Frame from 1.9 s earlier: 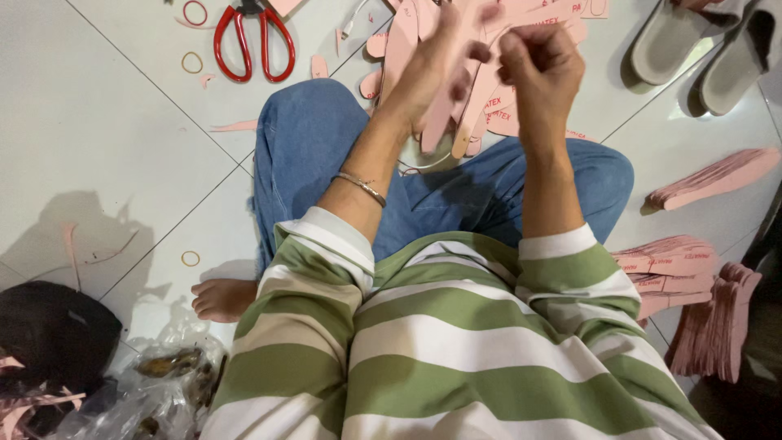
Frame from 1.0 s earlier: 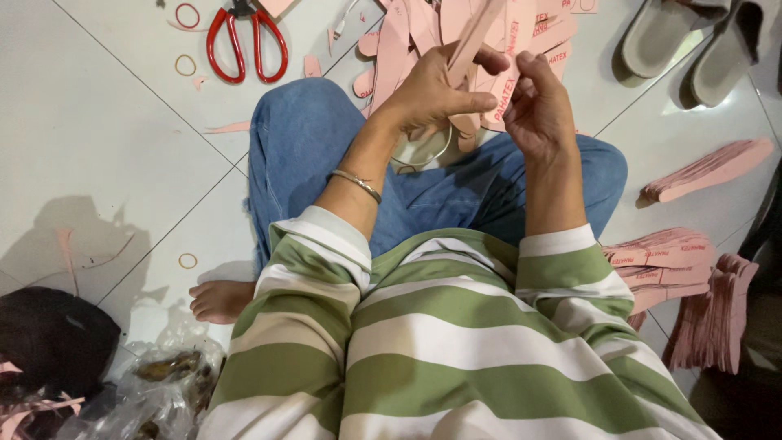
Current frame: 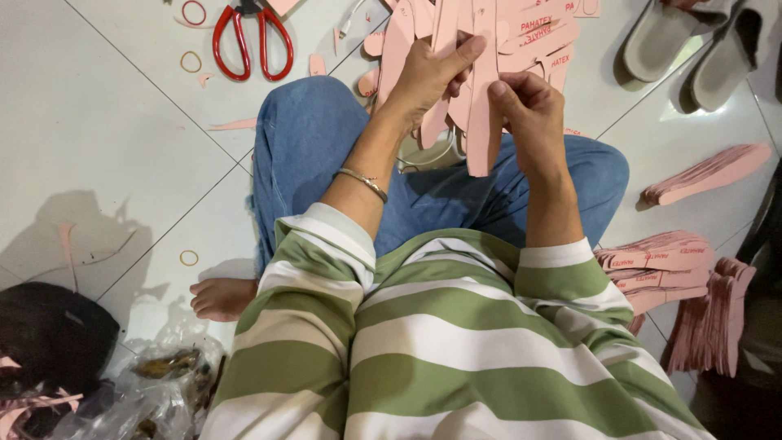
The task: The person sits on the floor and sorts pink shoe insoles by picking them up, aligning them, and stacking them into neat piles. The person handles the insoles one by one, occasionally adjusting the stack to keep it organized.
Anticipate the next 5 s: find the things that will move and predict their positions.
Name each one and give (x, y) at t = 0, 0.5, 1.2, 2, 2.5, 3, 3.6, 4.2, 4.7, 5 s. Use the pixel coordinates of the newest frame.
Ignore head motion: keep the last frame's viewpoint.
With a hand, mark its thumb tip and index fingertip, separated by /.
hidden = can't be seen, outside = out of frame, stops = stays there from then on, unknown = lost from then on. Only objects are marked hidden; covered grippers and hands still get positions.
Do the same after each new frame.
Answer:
stack of pink insoles: (441, 67) (448, 70) (382, 50) (386, 52) (391, 53) (392, 56) (394, 56) (388, 48) (415, 48) (430, 69)
plain pink insole: hidden hidden hidden (457, 54) (493, 54) hidden hidden hidden hidden hidden
plain pink insole: hidden hidden hidden hidden hidden hidden hidden hidden (493, 63) (554, 71)
left hand: (479, 43)/(476, 56) (493, 59)/(502, 60) outside/(384, 8) (397, 1)/(391, 6) (398, 1)/(393, 5) (390, 3)/(384, 9) (394, 0)/(389, 10) (399, 14)/(400, 4) (454, 39)/(445, 30) (465, 42)/(466, 63)
right hand: (498, 84)/(494, 80) (494, 78)/(492, 77) (537, 72)/(534, 65) (448, 85)/(478, 75) (481, 75)/(503, 68) (476, 78)/(488, 54) (494, 86)/(508, 46) (484, 100)/(508, 58) (518, 80)/(528, 45) (577, 66)/(576, 58)

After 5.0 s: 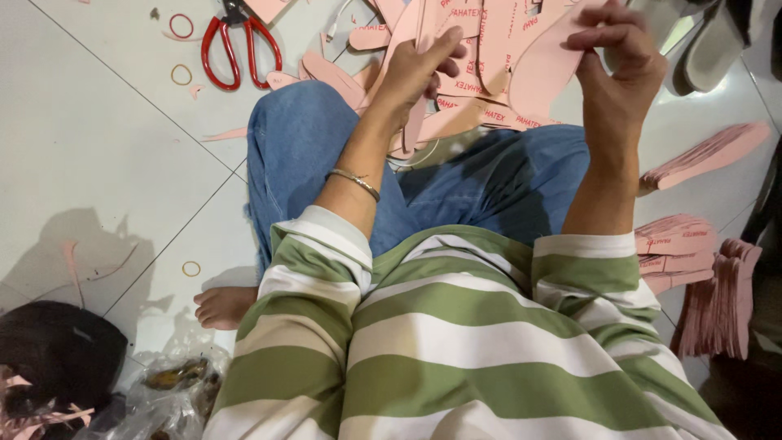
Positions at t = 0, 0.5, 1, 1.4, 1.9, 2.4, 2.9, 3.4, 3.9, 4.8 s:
stack of pink insoles: (422, 67) (415, 56) (419, 58) (427, 63) (424, 66) (423, 66) (422, 68) (433, 67) (439, 69) (405, 53)
plain pink insole: (546, 61) (448, 51) (451, 50) (463, 54) (461, 57) (463, 55) (460, 57) hidden hidden hidden
pink insole with red print: hidden hidden (516, 35) (495, 47) (494, 50) (506, 50) (503, 52) (488, 55) (449, 69) hidden
left hand: (455, 38)/(458, 59) (447, 53)/(443, 56) (447, 54)/(445, 55) (457, 72)/(451, 74) (457, 73)/(455, 76) (456, 73)/(453, 76) (462, 60)/(452, 70) (415, 12)/(479, 31) (428, 14)/(475, 19) (426, 21)/(427, 24)
right hand: (568, 55)/(567, 47) (474, 77)/(498, 40) (518, 87)/(513, 69) (501, 103)/(497, 90) (497, 102)/(491, 88) (503, 104)/(501, 89) (503, 105)/(501, 89) (496, 118)/(490, 97) (456, 130)/(451, 105) (527, 89)/(559, 68)

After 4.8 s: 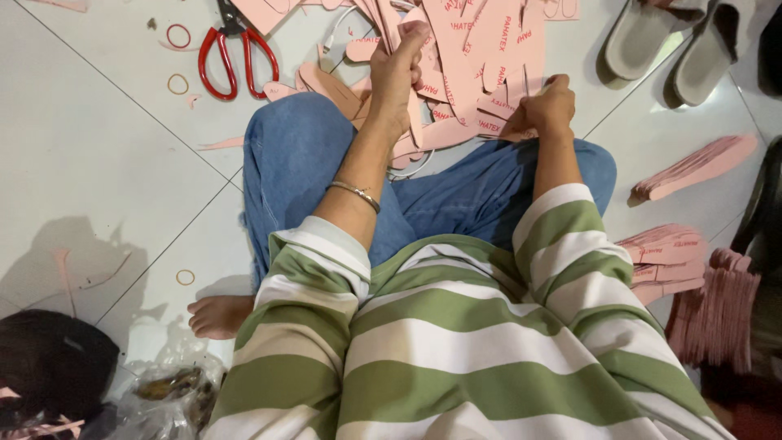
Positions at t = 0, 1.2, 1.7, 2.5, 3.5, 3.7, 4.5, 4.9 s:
stack of pink insoles: (401, 61) (295, 30) (322, 31) (318, 26) (324, 29) (325, 28) (416, 67) (440, 77)
plain pink insole: hidden hidden hidden hidden hidden hidden (546, 24) (675, 20)
left hand: (422, 30)/(423, 33) (335, 16)/(316, 8) (348, 10)/(336, 12) (349, 13)/(334, 6) (360, 22)/(344, 12) (360, 20)/(344, 9) (395, 5)/(420, 1) (444, 33)/(495, 42)
right hand: (522, 98)/(553, 77) (488, 115)/(521, 75) (539, 83)/(568, 50) (479, 113)/(500, 59) (468, 96)/(494, 88) (466, 91)/(484, 90) (560, 46)/(563, 46) (697, 60)/(715, 51)

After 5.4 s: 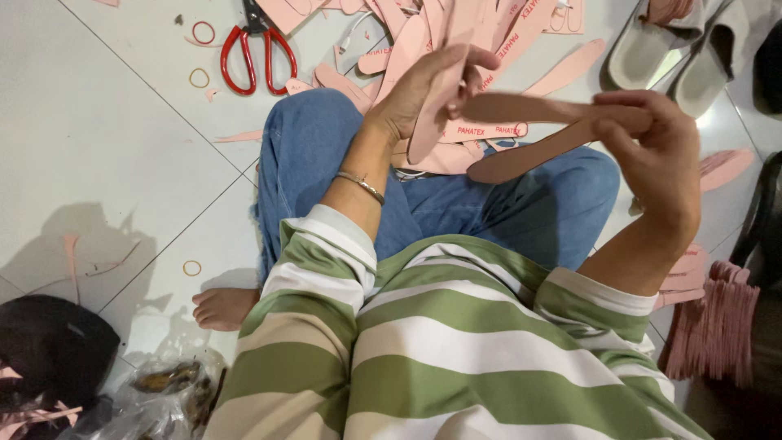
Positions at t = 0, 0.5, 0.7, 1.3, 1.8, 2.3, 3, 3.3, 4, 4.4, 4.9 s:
stack of pink insoles: (440, 83) (476, 91) (471, 90) (457, 97) (444, 96) (431, 104) (452, 107) (459, 102) (463, 100) (465, 98) (446, 95)
plain pink insole: (544, 110) (500, 114) (501, 106) (491, 107) (495, 107) (440, 111) (469, 106) (466, 106) (477, 105) (477, 102) hidden
pink insole with red print: (550, 147) (499, 158) (501, 149) (501, 143) (505, 140) (512, 130) (516, 116) (531, 146) (559, 142) (555, 141) (520, 140)
plain pink insole: hidden hidden hidden hidden hidden hidden hidden (496, 100) (533, 98) (531, 97) (478, 97)
left hand: (466, 55)/(495, 67) (500, 121)/(499, 116) (494, 114)/(491, 111) (487, 114)/(476, 108) (468, 85)/(473, 73) (432, 71)/(447, 60) (465, 79)/(489, 79) (467, 79)/(500, 62) (477, 82)/(494, 68) (477, 81)/(490, 72) (456, 61)/(476, 54)
right hand: (602, 123)/(606, 95) (517, 107)/(531, 74) (506, 128)/(506, 101) (503, 132)/(497, 122) (507, 129)/(501, 119) (509, 122)/(504, 116) (458, 142)/(471, 128) (498, 131)/(494, 128) (532, 123)/(528, 115) (529, 125)/(530, 115) (484, 134)/(486, 125)

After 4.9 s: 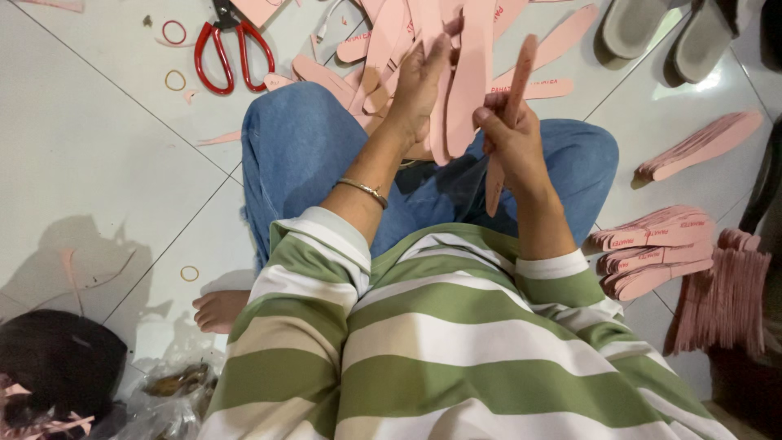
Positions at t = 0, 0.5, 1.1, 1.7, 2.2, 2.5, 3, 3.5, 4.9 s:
stack of pink insoles: (437, 76) (445, 74) (286, 22) (285, 23) (297, 22) (298, 21) (291, 21) (292, 17) (348, 39)
pink insole with red print: (510, 122) (490, 123) (529, 113) (529, 113) hidden hidden hidden hidden hidden
plain pink insole: (470, 76) (449, 77) hidden hidden hidden hidden hidden hidden hidden
loose bunch of pink insoles: hidden hidden (453, 59) (448, 42) (525, 30) (534, 35) (499, 50) (486, 55) hidden
left hand: (444, 39)/(466, 30) (443, 32)/(475, 44) (295, 13)/(312, 11) (303, 10)/(321, 4) (310, 10)/(331, 9) (313, 9)/(328, 1) (315, 13)/(337, 9) (313, 8)/(332, 4) outside/(329, 10)
right hand: (479, 114)/(480, 104) (459, 113)/(464, 101) (479, 95)/(504, 42) (420, 85)/(414, 29) outside (582, 18)/outside (390, 91)/(369, 48) (400, 96)/(389, 71) unknown

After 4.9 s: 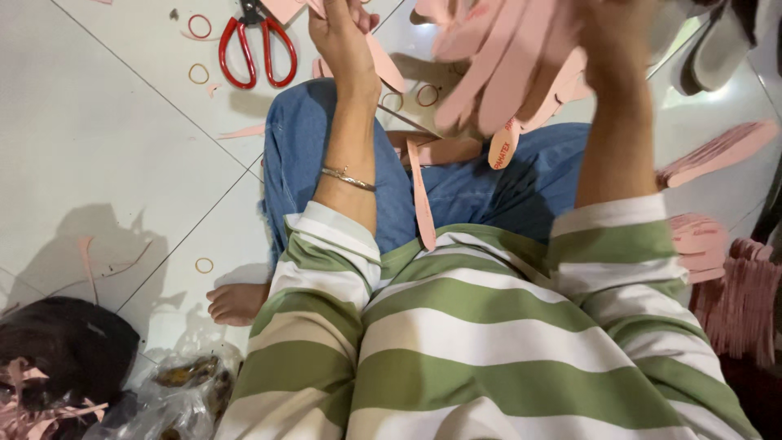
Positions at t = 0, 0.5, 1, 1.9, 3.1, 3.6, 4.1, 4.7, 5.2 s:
stack of pink insoles: (364, 39) (374, 50) (380, 56) (399, 50) (391, 19) (395, 20) (384, 19) (390, 36) (383, 35)
narrow pink insole: (422, 196) (422, 196) (422, 196) (422, 196) (422, 196) (422, 196) (422, 196) (422, 196) (421, 169)
plain pink insole: hidden hidden (495, 53) (498, 65) (442, 56) (447, 45) (464, 49) (451, 81) (429, 84)
pink insole with red print: hidden hidden hidden (509, 52) (534, 47) (533, 49) (531, 49) (502, 69) (479, 71)
left hand: outside/(347, 10) outside/(367, 5) outside/(381, 13) (424, 16)/(424, 20) (461, 46)/(448, 44) (452, 34)/(451, 23) (429, 9)/(428, 30) (428, 16)/(413, 35) (419, 15)/(405, 37)

